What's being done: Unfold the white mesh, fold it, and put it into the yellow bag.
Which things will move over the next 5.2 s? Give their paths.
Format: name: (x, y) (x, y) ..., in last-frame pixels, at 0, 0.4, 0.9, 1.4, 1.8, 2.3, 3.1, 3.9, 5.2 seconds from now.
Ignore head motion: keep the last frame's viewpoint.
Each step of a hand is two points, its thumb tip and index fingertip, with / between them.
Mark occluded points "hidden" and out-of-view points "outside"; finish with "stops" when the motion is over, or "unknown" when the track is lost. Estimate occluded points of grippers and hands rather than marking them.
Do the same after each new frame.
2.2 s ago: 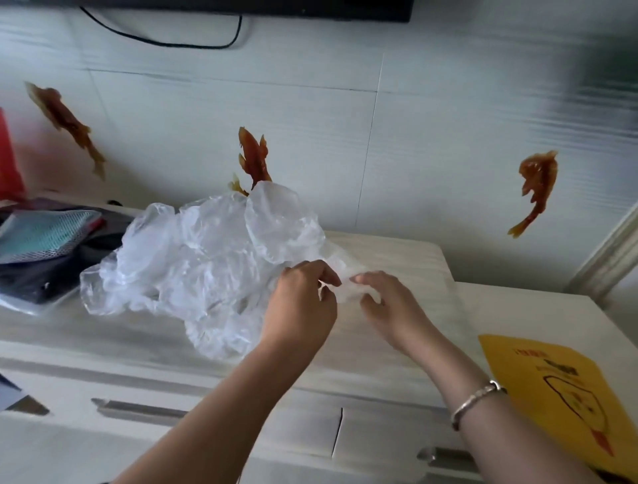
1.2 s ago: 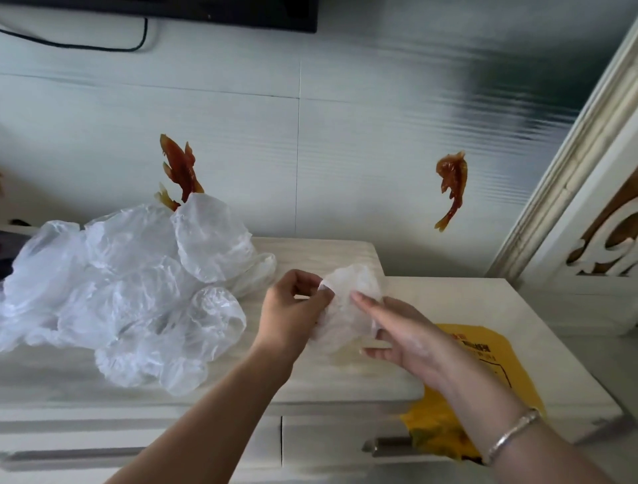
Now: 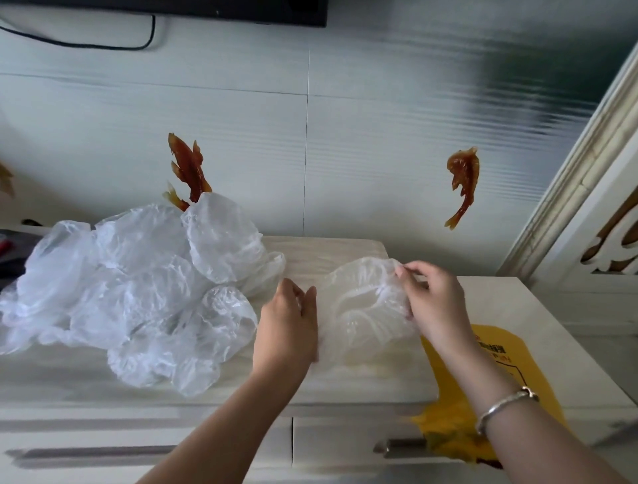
translucent white elastic cover: (361, 307) (368, 369) (352, 332) (378, 361) (362, 353) (360, 356) (361, 356) (359, 332) (352, 317)
left hand: (311, 279)/(304, 295) (356, 283)/(346, 314) (322, 274)/(318, 298) (342, 290)/(312, 289) (323, 307)/(330, 303) (320, 319)/(303, 306) (351, 390)/(340, 342) (315, 323)/(329, 298) (337, 329)/(336, 335)
right hand: (400, 264)/(393, 271) (365, 289)/(356, 296) (368, 285)/(360, 302) (360, 284)/(359, 314) (380, 277)/(371, 297) (371, 316)/(382, 297) (394, 363)/(376, 339) (391, 314)/(400, 322) (361, 318)/(373, 317)

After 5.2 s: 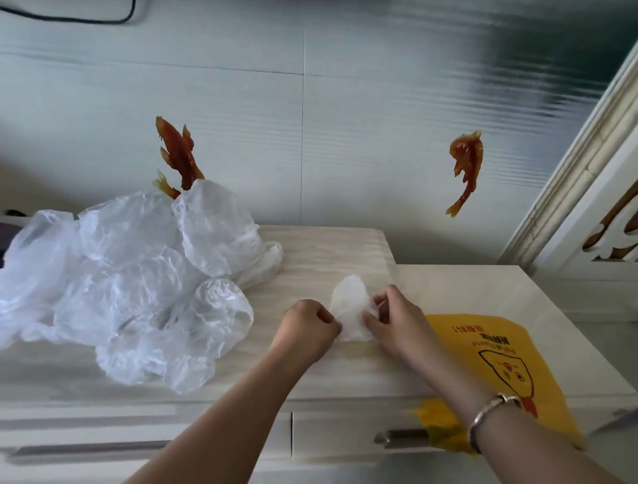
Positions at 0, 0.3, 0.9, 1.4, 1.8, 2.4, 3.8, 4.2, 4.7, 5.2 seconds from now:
translucent white elastic cover: (352, 309) (345, 307) (342, 306) (338, 311) (333, 312) (456, 309) hidden hidden hidden hidden
yellow printed bag: (496, 379) (496, 379) (496, 379) (496, 379) (496, 379) (496, 379) (522, 353) (511, 359) (490, 404) (490, 404)
left hand: (336, 321)/(335, 328) (329, 325)/(330, 326) (311, 328)/(324, 308) (321, 311)/(322, 317) (319, 308)/(314, 308) (418, 349)/(426, 342) (457, 335)/(465, 298) (464, 343)/(469, 305) (426, 359)/(460, 354) (284, 320)/(317, 315)
right hand: (362, 310)/(373, 308) (358, 314)/(356, 311) (356, 328)/(344, 308) (347, 301)/(352, 313) (343, 302)/(350, 303) (480, 327)/(477, 309) (476, 328)/(468, 331) (500, 340)/(485, 335) (498, 353)/(488, 375) (352, 317)/(337, 336)

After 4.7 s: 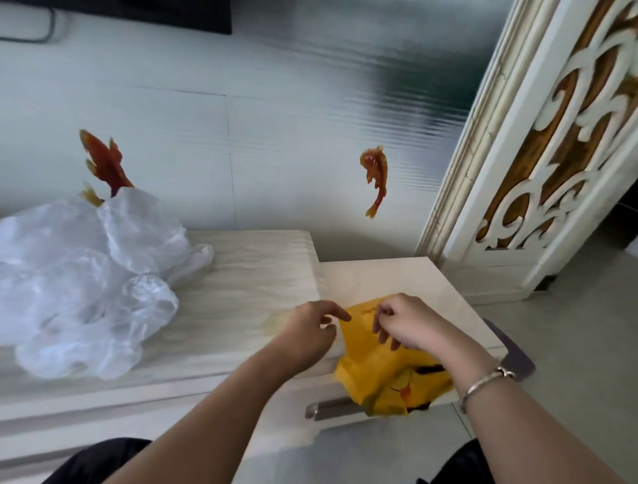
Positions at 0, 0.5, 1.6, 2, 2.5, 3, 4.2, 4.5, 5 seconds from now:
translucent white elastic cover: (143, 309) (143, 309) (243, 285) (277, 271) (273, 261) (256, 273) (248, 290) (253, 292) (246, 279)
left hand: (325, 325)/(352, 318) (202, 302)/(231, 295) (208, 261)/(221, 247) (260, 263)/(235, 258) (239, 261)/(238, 265) (209, 244)/(214, 246) (218, 244)/(220, 268) (227, 251)/(228, 272) (203, 248)/(218, 254)
right hand: (381, 315)/(374, 332) (265, 297)/(252, 313) (261, 274)/(259, 271) (287, 257)/(285, 259) (275, 250)/(265, 253) (270, 248)/(263, 266) (261, 273)/(241, 280) (254, 275)/(241, 271) (279, 261)/(270, 262)

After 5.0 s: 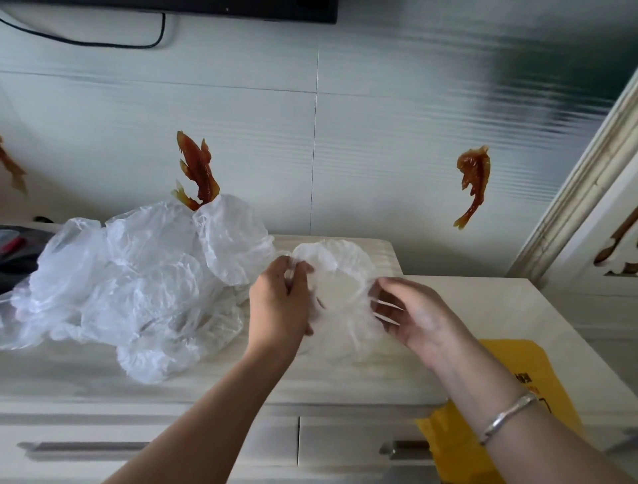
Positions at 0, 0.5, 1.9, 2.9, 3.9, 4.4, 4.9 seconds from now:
translucent white elastic cover: (337, 299) (349, 313) (389, 346) (361, 328) (359, 318) (355, 308) (350, 312)
left hand: (298, 264)/(313, 271) (299, 285)/(313, 293) (352, 373)/(368, 328) (321, 315)/(317, 322) (323, 347)/(350, 313) (346, 325)/(343, 341) (335, 321)/(337, 326)
right hand: (377, 283)/(368, 285) (372, 284)/(377, 286) (425, 384)/(397, 337) (392, 305)/(408, 302) (366, 350)/(367, 351) (368, 317)/(373, 321) (367, 315)/(372, 311)

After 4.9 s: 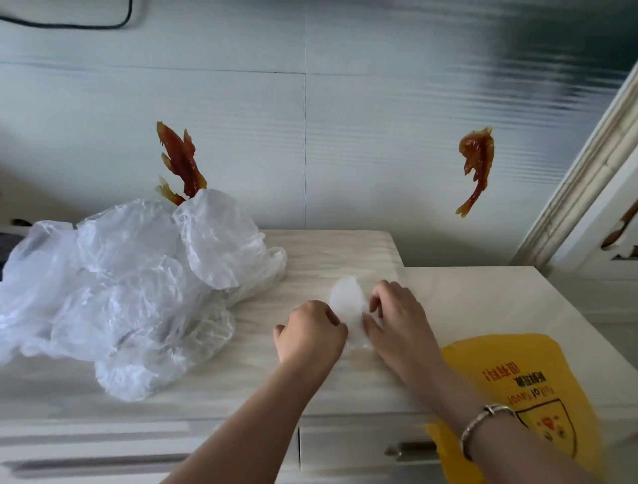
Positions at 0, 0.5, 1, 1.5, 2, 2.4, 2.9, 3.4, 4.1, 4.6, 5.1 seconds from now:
translucent white elastic cover: (349, 311) (344, 319) (347, 317) (333, 318) (336, 305) (432, 329) (616, 407) (597, 421) (587, 360) (500, 345) (494, 335)
yellow printed bag: (516, 407) (516, 407) (516, 407) (516, 407) (516, 407) (516, 407) (516, 407) (509, 415) (523, 389) (541, 364) (530, 351)
left hand: (333, 322)/(336, 327) (327, 340)/(323, 331) (346, 335)/(338, 332) (321, 309)/(316, 326) (310, 285)/(307, 297) (406, 322)/(401, 309) (553, 415)/(577, 427) (535, 393)/(528, 370) (504, 364)/(509, 338) (491, 299)/(486, 301) (464, 278)/(464, 278)
right hand: (368, 314)/(373, 311) (361, 351)/(342, 315) (352, 324)/(355, 328) (336, 303)/(345, 304) (350, 295)/(359, 295) (453, 324)/(461, 303) outside/(610, 399) (598, 415)/(580, 415) (620, 367)/(587, 355) (517, 338)/(496, 333) (518, 328)/(501, 323)

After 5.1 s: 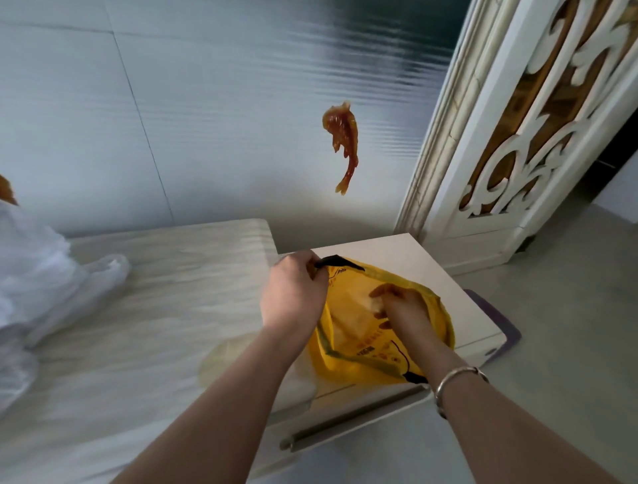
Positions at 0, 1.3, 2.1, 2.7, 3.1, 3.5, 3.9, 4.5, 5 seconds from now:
translucent white elastic cover: (30, 257) (30, 257) (30, 257) (42, 231) (185, 288) (225, 304) (214, 288) (234, 344) (204, 299)
yellow printed bag: (377, 321) (349, 287) (341, 303) stops
left hand: (320, 259)/(323, 258) (255, 281)/(264, 267) outside outside outside/(59, 284) (114, 296)/(127, 309) (37, 259)/(60, 274) (143, 301)/(175, 329) (69, 263)/(89, 292)
right hand: (383, 296)/(371, 294) (333, 259)/(325, 255) (93, 312)/(63, 317) outside (138, 264)/(101, 259) (207, 263)/(201, 270) (243, 238)/(218, 254) (182, 257)/(168, 278) (194, 270)/(185, 286)

